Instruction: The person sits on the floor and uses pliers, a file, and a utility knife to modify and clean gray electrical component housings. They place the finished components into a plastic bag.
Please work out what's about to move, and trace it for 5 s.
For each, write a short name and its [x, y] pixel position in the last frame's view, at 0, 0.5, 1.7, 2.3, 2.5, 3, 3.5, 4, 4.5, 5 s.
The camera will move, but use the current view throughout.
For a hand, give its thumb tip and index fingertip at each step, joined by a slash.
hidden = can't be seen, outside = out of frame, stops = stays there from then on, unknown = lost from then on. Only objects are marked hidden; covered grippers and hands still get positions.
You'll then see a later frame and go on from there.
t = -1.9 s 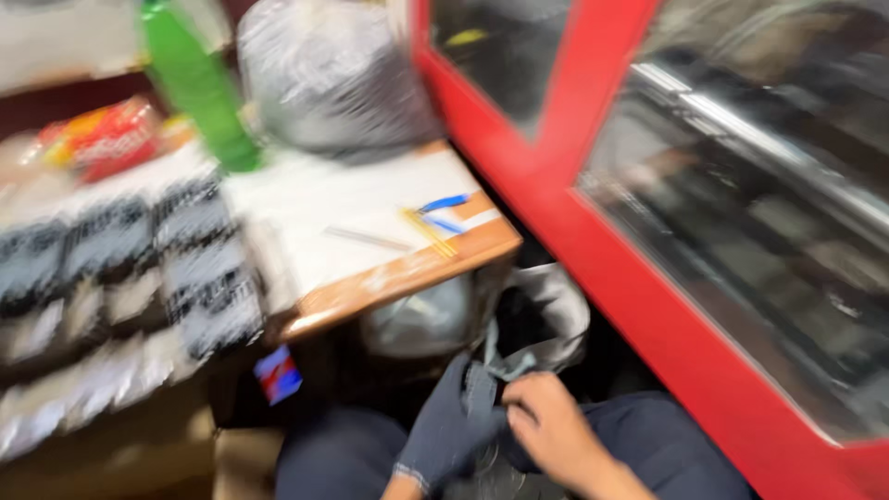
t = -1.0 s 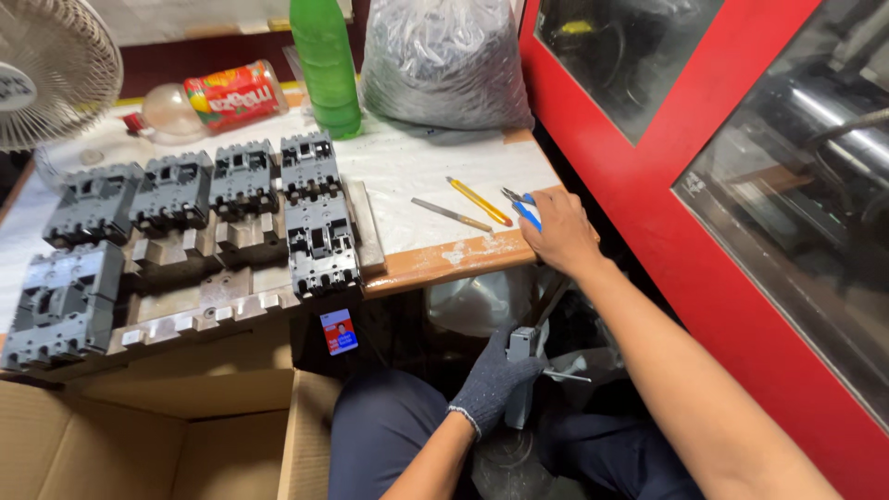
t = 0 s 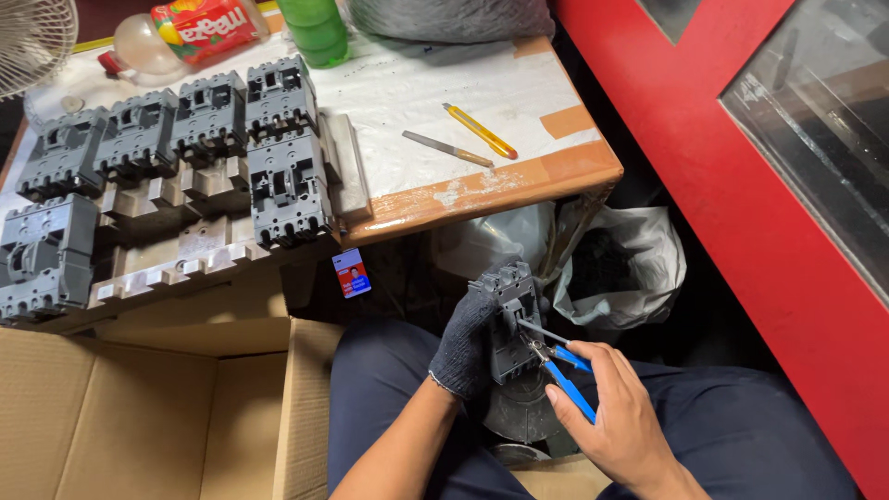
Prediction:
gray plastic component housing: [510, 322] [529, 324] [605, 351] [512, 314] [515, 311] [537, 322] [506, 299] [538, 302] [563, 328] [558, 322]
blue-handled cutting pliers: [563, 371] [568, 375] [650, 302] [575, 364] [585, 369] [580, 380] [611, 316] [600, 311] [508, 120] [479, 102]
flat metal file: [447, 149] [447, 149] [447, 149] [447, 149] [447, 149] [447, 149] [447, 149] [447, 149] [447, 149] [424, 145]
left hand: [489, 298]/[519, 268] [544, 352]/[536, 281] [581, 387]/[585, 315] [497, 296]/[532, 278] [505, 306]/[525, 275] [561, 353]/[545, 275] [488, 287]/[513, 259] [533, 301]/[531, 267] [559, 356]/[555, 329] [560, 353]/[554, 312]
right hand: [553, 390]/[572, 346] [556, 392]/[572, 353] [658, 305]/[639, 304] [560, 387]/[573, 342] [568, 387]/[578, 341] [565, 394]/[565, 356] [612, 305]/[592, 306] [591, 317]/[589, 293] [494, 136]/[510, 123] [449, 156]/[446, 141]

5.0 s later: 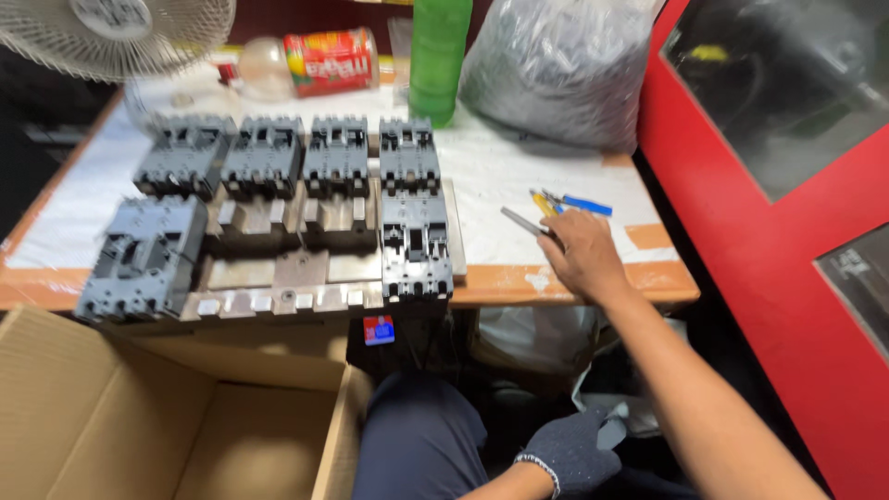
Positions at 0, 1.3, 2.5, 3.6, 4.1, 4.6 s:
gray plastic component housing: [613, 429] [557, 234] [561, 229] [754, 451] [584, 228] [565, 233]
flat metal file: [528, 225] [566, 303] [565, 284] [757, 337] [792, 366] [582, 309]
left hand: [615, 464]/[607, 416] [565, 254]/[572, 223] [565, 240]/[573, 213] [711, 463]/[696, 381] [600, 249]/[592, 209] [570, 250]/[569, 213]
right hand: [545, 240]/[546, 226] [574, 329]/[563, 345] [558, 283]/[554, 300] [750, 360]/[726, 366] [780, 382]/[750, 385] [588, 333]/[574, 348]

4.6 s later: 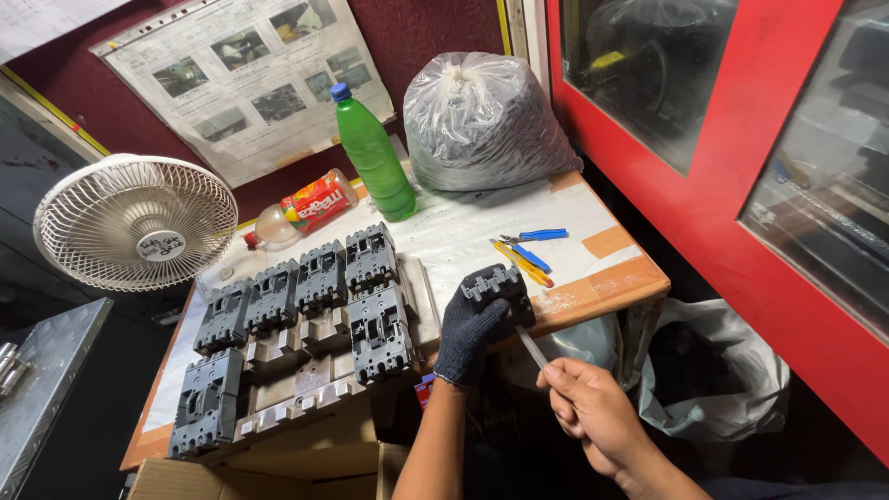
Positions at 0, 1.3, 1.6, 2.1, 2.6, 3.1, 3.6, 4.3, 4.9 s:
gray plastic component housing: [497, 292] [494, 284] [491, 281] [488, 278] [502, 282] [592, 431] [594, 483] [499, 294] [501, 293]
flat metal file: [535, 351] [521, 331] [513, 321] [509, 315] [584, 393] [648, 411] [645, 424] [614, 409] [532, 343]
left hand: [503, 306]/[497, 273] [502, 295]/[496, 266] [502, 291]/[496, 264] [500, 293]/[495, 269] [513, 296]/[501, 262] [552, 431]/[565, 402] outside/[573, 420] [508, 296]/[506, 271] [504, 308]/[508, 276]
right hand: [553, 370]/[546, 388] [519, 329]/[518, 346] [513, 326]/[506, 335] [514, 328]/[511, 342] [601, 419]/[596, 438] [664, 434]/[654, 448] [660, 445]/[653, 461] [632, 434]/[620, 450] [549, 361]/[542, 378]

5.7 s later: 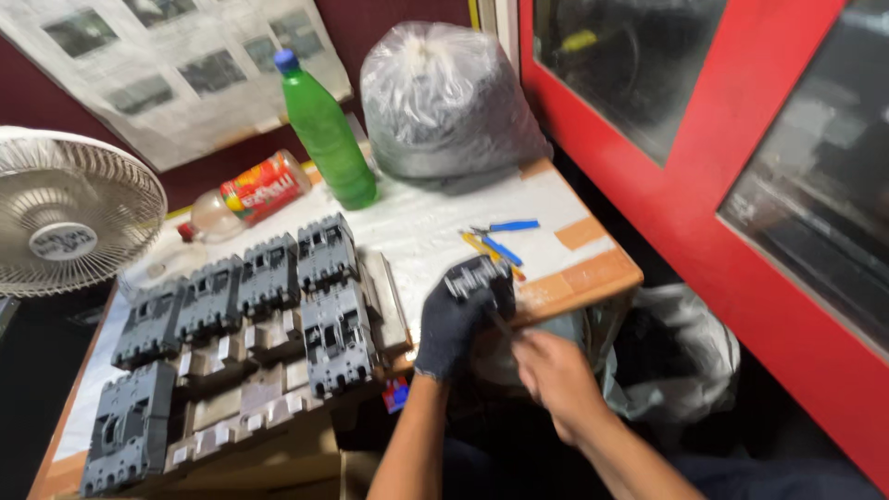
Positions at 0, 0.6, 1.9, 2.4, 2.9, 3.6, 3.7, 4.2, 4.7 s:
gray plastic component housing: [481, 282] [487, 286] [554, 443] [526, 430] outside [492, 366] [461, 307] [470, 293] [469, 288]
flat metal file: [503, 326] [575, 399] [630, 363] [537, 309] [559, 391] [590, 351] [587, 355] [520, 362] [504, 323]
left hand: [490, 293]/[483, 273] [499, 294]/[486, 259] [503, 419]/[562, 410] [493, 408]/[539, 399] [561, 426]/[592, 444] [488, 364]/[496, 331] [474, 317]/[470, 288] [488, 315]/[488, 282] [486, 306]/[484, 269]
right hand: [512, 347]/[501, 350] [595, 423]/[589, 441] [628, 400]/[618, 394] [529, 338]/[528, 330] [557, 406]/[552, 413] [579, 374]/[567, 369] [577, 377]/[564, 377] [532, 378]/[525, 395] [493, 331]/[494, 348]

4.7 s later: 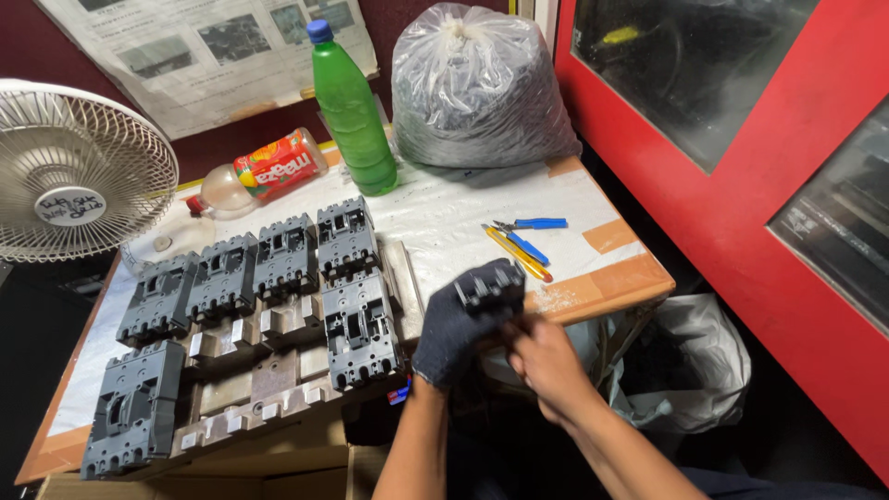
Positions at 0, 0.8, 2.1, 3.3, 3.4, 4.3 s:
gray plastic component housing: [492, 290] [495, 292] [622, 484] [617, 466] [623, 468] [615, 478]
flat metal file: [517, 325] [522, 371] [487, 271] stops
yellow utility knife: [518, 254] [518, 254] [488, 259] outside outside outside
left hand: [510, 312]/[509, 272] [509, 316]/[506, 275] outside/[609, 495] [630, 491]/[623, 454] [634, 493]/[627, 461] [624, 487]/[623, 464]
right hand: [511, 336]/[510, 354] [533, 379]/[530, 399] [500, 275]/[500, 260] outside outside outside

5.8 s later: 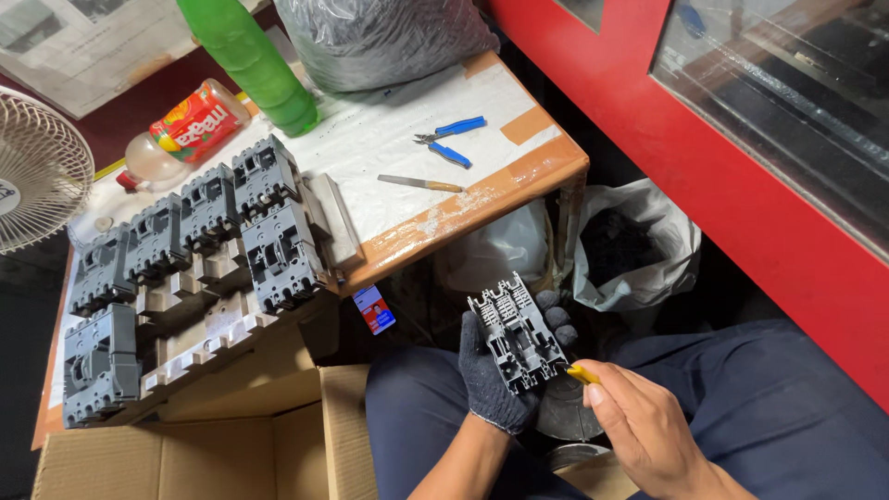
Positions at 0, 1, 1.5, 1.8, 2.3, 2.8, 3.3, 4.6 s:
gray plastic component housing: [518, 335] [543, 335] [548, 336] [540, 333] [530, 337] [526, 342] [520, 327] [506, 333]
yellow utility knife: [583, 375] [569, 364] [565, 371] [578, 380] [559, 395] [549, 405] [563, 403] [572, 369]
left hand: [467, 312]/[527, 289] [516, 332]/[555, 300] [516, 332]/[556, 302] [496, 317]/[549, 292] [491, 308]/[543, 301] [489, 315]/[514, 306] [492, 311]/[525, 295] [469, 311]/[507, 302]
right hand: [596, 387]/[582, 365] [576, 382]/[593, 387] [575, 388]/[588, 391] [585, 394]/[587, 383] [559, 401]/[563, 397] [540, 433]/[545, 435] [559, 407]/[571, 409] [577, 380]/[576, 354]

